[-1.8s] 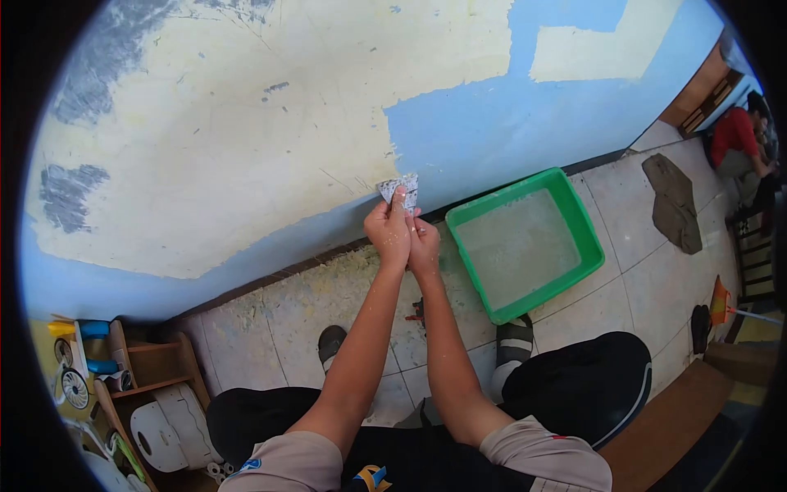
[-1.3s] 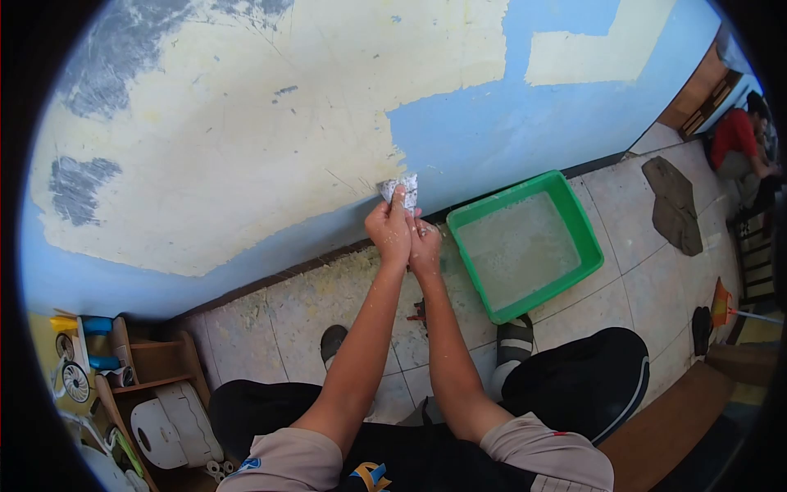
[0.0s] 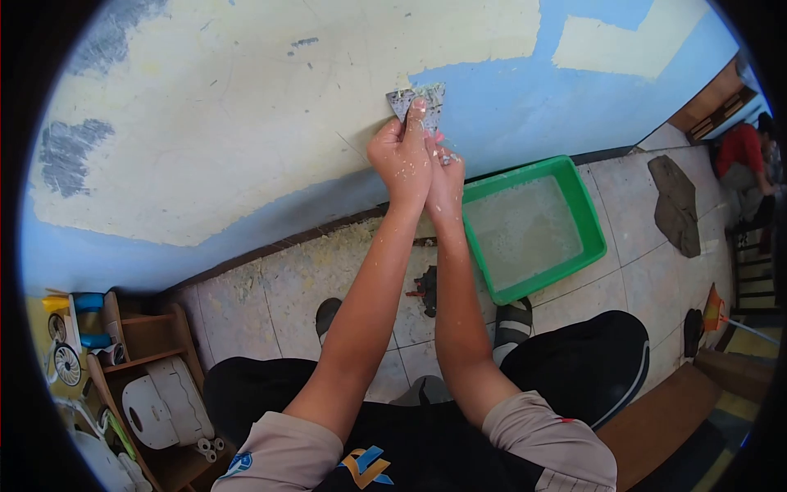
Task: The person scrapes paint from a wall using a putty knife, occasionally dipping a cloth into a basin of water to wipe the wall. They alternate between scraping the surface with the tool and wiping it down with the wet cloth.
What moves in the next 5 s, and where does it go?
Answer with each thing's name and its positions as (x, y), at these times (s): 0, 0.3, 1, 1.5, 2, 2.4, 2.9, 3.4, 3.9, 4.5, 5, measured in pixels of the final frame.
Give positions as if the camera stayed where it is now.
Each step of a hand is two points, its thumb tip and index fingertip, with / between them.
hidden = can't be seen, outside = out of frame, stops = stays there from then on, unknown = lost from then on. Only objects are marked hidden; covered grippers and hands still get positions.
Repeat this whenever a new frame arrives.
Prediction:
metal putty knife with wooden handle: (422, 119) (423, 137) (427, 112) (432, 106) (442, 119) (449, 112) (443, 104) (386, 256) (374, 250) (355, 254) (354, 250)
left hand: (417, 104)/(428, 127) (420, 120)/(428, 144) (423, 95)/(434, 120) (431, 87)/(438, 112) (439, 99)/(450, 126) (443, 91)/(455, 118) (432, 95)/(447, 115) (359, 278)/(375, 259) (376, 249)/(386, 240) (352, 256)/(359, 247) (352, 253)/(359, 244)
right hand: (419, 133)/(411, 161) (428, 147)/(417, 177) (432, 126)/(419, 160) (436, 120)/(418, 153) (450, 133)/(430, 157) (455, 125)/(437, 154) (450, 121)/(435, 153) (383, 259)/(394, 255) (397, 275)/(387, 244) (404, 272)/(376, 248) (420, 273)/(416, 265)

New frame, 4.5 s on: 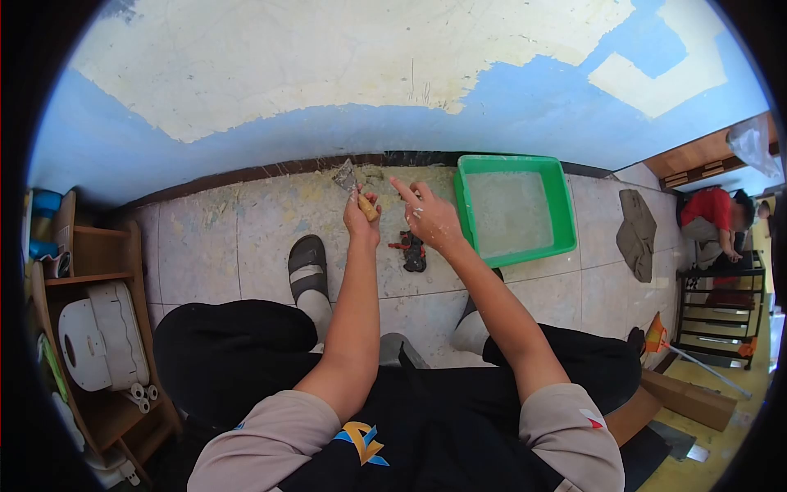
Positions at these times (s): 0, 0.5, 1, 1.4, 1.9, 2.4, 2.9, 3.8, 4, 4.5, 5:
metal putty knife with wooden handle: (355, 191) (355, 187) (358, 185) (361, 180) (373, 176) (402, 172) (453, 141) (458, 131) (458, 129) stops
green rectangular plastic basin: (514, 209) (514, 209) (514, 211) (515, 211) (544, 207) (563, 207) stops
left hand: (353, 192)/(360, 185) (353, 189)/(360, 183) (355, 188)/(362, 182) (359, 181)/(367, 176) (371, 174)/(379, 170) (405, 174)/(412, 171) (458, 155)/(464, 154) (460, 116)/(462, 129) (459, 115)/(463, 128) (462, 113)/(468, 126) (463, 109)/(463, 122)
right hand: (412, 211)/(396, 179) (419, 220)/(415, 213) (473, 217)/(474, 234) (483, 194)/(486, 206) (502, 201)/(509, 191) (525, 196)/(537, 186) (474, 159)/(455, 164) (458, 139)/(450, 164) (457, 139)/(443, 161) (460, 138)/(451, 161) (458, 134)/(438, 154)

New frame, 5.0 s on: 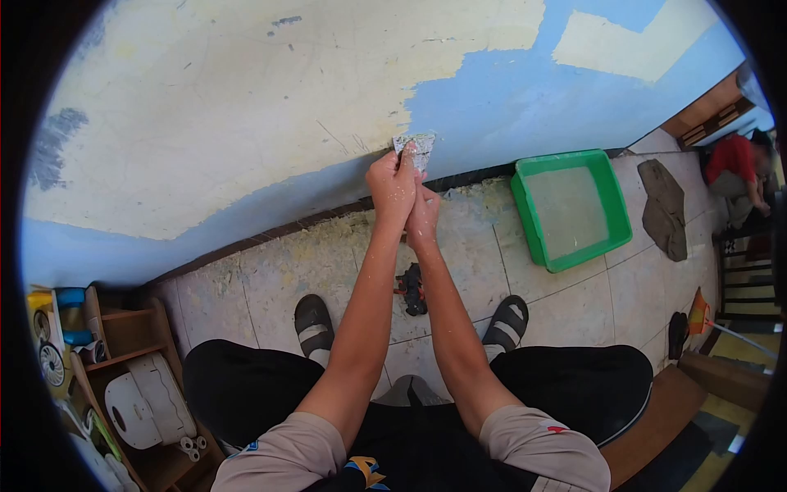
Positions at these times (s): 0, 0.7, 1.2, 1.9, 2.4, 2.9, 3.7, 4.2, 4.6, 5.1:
metal putty knife with wooden handle: (416, 160) (427, 114) (419, 157) (426, 143) (423, 162) (425, 157) (427, 153) (431, 113) (425, 153) (438, 86)
left hand: (411, 144)/(418, 157) (419, 101)/(438, 116) (411, 142)/(424, 158) (417, 137)/(434, 154) (419, 155)/(429, 175) (419, 149)/(431, 171) (421, 145)/(435, 167) (425, 104)/(434, 134) (420, 140)/(429, 165) (430, 75)/(444, 106)
right hand: (418, 171)/(401, 200) (429, 130)/(433, 164) (419, 167)/(412, 195) (427, 155)/(418, 184) (426, 174)/(416, 200) (428, 168)/(421, 197) (432, 163)/(421, 190) (436, 131)/(414, 166) (428, 162)/(413, 191) (445, 99)/(430, 146)

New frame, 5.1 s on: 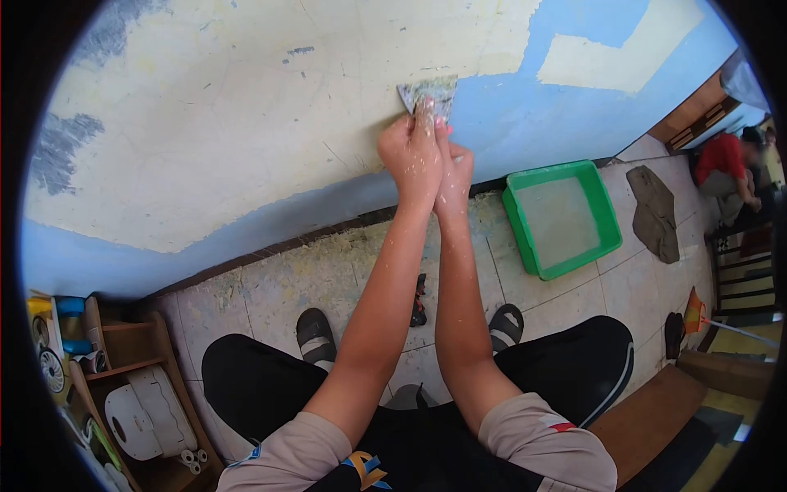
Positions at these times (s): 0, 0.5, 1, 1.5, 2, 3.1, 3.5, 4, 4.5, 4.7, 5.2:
metal putty knife with wooden handle: (433, 109) (419, 166) (423, 161) (440, 83) (425, 159) (405, 171) (367, 226) (389, 216) (435, 167) stops
left hand: (426, 100)/(439, 128) (414, 156)/(427, 177) (419, 152)/(428, 174) (432, 86)/(442, 114) (421, 149)/(429, 174) (372, 178)/(401, 176) (353, 254)/(365, 246) (371, 225)/(381, 219) (425, 157)/(426, 167) (427, 152)/(424, 172) (428, 155)/(432, 169)
right hand: (439, 122)/(426, 164) (425, 174)/(416, 207) (428, 170)/(416, 204) (446, 108)/(434, 154) (429, 169)/(416, 202) (413, 178)/(421, 204) (378, 234)/(393, 224) (399, 226)/(414, 228) (438, 180)/(426, 204) stops

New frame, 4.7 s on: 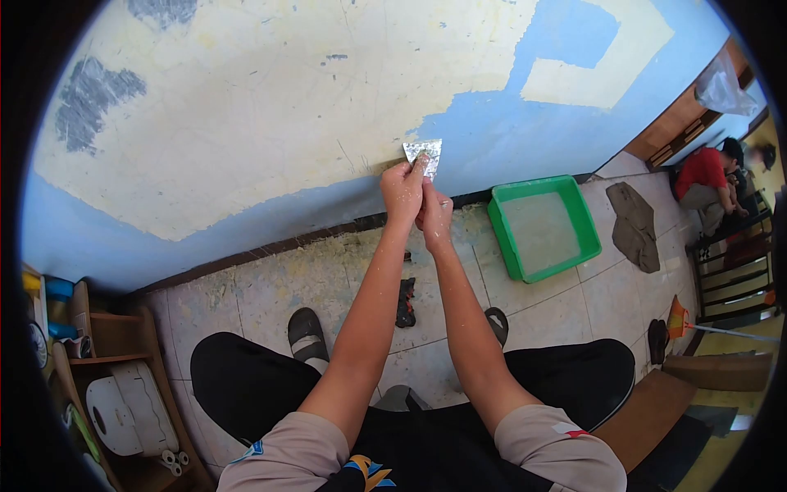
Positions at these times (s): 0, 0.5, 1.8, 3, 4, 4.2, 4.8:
metal putty knife with wooden handle: (424, 167) (426, 168) (428, 161) (431, 150) (447, 111) (374, 159) (415, 177)
left hand: (424, 158)/(420, 175) (424, 160)/(427, 174) (426, 149)/(429, 164) (431, 140)/(431, 150) (449, 98)/(455, 123) (358, 159)/(382, 156) (391, 189)/(402, 187)
right hand: (429, 178)/(422, 205) (430, 179)/(424, 205) (434, 173)/(419, 198) (431, 162)/(418, 190) (449, 124)/(439, 161) (393, 174)/(405, 198) (421, 195)/(423, 218)

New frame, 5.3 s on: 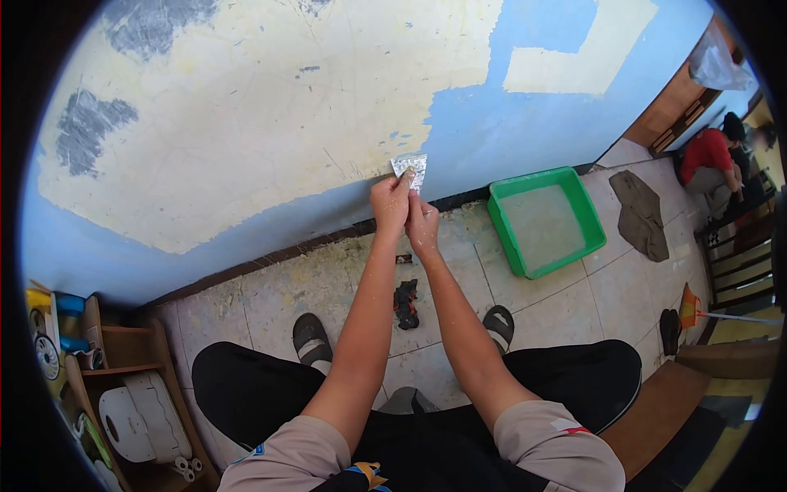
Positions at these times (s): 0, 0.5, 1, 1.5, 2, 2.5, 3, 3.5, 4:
metal putty knife with wooden handle: (412, 180) (413, 178) (409, 150) (414, 139) (404, 167) (401, 157) (405, 164) (426, 111) (426, 151)
left hand: (410, 172)/(406, 190) (410, 170)/(414, 185) (405, 141)/(407, 162) (412, 130)/(415, 148) (401, 159)/(406, 175) (397, 148)/(401, 165) (404, 155)/(407, 175) (424, 101)/(424, 127) (426, 136)/(430, 162)
right hand: (415, 189)/(407, 214) (416, 189)/(405, 213) (412, 165)/(399, 190) (417, 153)/(404, 181) (406, 181)/(395, 204) (403, 172)/(393, 199) (409, 174)/(397, 202) (425, 135)/(406, 165) (430, 159)/(422, 191)

